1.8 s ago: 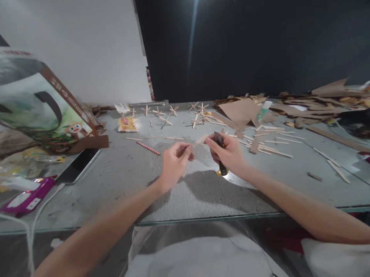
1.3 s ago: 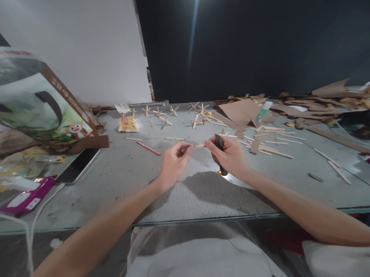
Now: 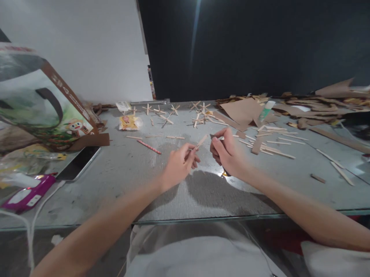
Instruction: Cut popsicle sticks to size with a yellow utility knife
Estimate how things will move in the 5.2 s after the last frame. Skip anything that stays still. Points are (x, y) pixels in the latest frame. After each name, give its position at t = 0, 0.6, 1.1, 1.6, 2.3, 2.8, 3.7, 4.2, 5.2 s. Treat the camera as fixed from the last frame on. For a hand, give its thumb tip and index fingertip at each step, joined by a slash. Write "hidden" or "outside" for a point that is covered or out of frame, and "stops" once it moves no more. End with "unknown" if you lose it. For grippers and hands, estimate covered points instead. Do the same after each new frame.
yellow and black utility knife: (220, 157) (218, 166) (220, 168) (220, 172) (219, 173) (218, 173) (217, 173) (218, 171) (212, 155)
right hand: (211, 137)/(215, 142) (201, 147)/(201, 158) (199, 148)/(202, 160) (197, 149)/(200, 159) (196, 148)/(198, 155) (196, 148)/(198, 156) (195, 150)/(200, 158) (197, 150)/(199, 158) (198, 150)/(197, 149)

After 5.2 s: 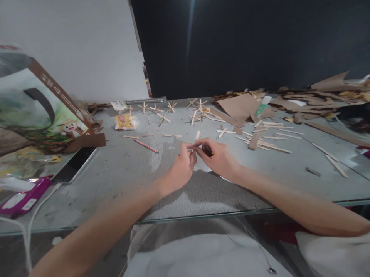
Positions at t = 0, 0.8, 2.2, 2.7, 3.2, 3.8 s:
wooden popsicle stick: (196, 141) (198, 140) (194, 139) (189, 145) stops
left hand: (195, 153)/(195, 152) (197, 147)/(193, 150) (192, 144)/(190, 148) (190, 140)/(186, 142) (195, 146)/(192, 152) unknown
right hand: (195, 148)/(194, 147) (194, 146)/(194, 147) (202, 138)/(204, 138) (196, 148)/(201, 156) (196, 151)/(200, 157) (195, 151)/(198, 157)

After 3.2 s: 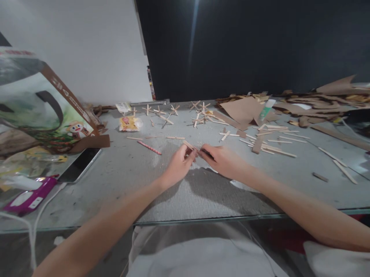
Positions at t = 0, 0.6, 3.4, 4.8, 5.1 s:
yellow and black utility knife: (209, 155) (207, 155) (203, 158) (195, 137) (196, 135)
wooden popsicle stick: (191, 148) (190, 147) (190, 156) (179, 140) (180, 141)
right hand: (199, 153)/(204, 159) (198, 153)/(202, 159) (195, 158)/(203, 164) (196, 138)/(191, 138) (197, 135)/(192, 134)

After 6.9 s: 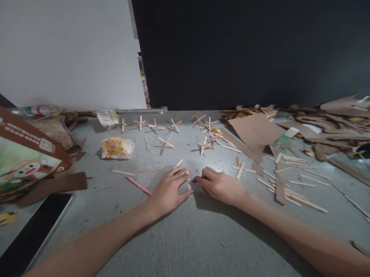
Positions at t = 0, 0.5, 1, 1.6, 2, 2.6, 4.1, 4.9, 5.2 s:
yellow and black utility knife: (200, 182) (214, 182) (213, 179) (213, 180) (214, 180) (213, 180) (221, 184) (224, 181) (200, 186)
wooden popsicle stick: (188, 185) (187, 184) (188, 185) (187, 186) (188, 185) (188, 186) (191, 191) stops
left hand: (191, 192)/(192, 177) (190, 192)/(192, 177) (191, 195)/(191, 181) (192, 195)/(191, 181) (193, 194)/(192, 181) (193, 194)/(192, 181) (195, 202)/(196, 186) stops
right hand: (201, 183)/(196, 181) (201, 184)/(195, 182) (199, 185)/(194, 183) (199, 185)/(195, 185) (199, 185)/(194, 184) (200, 185)/(193, 185) (202, 193)/(200, 192) (204, 195)/(200, 191) (210, 184)/(199, 187)

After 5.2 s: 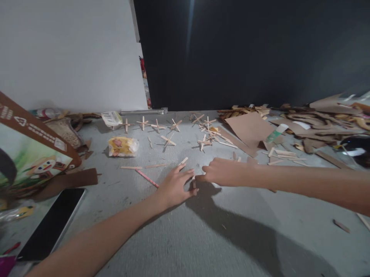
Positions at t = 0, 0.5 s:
right hand: (210, 176)/(201, 179) (205, 180)/(209, 179)

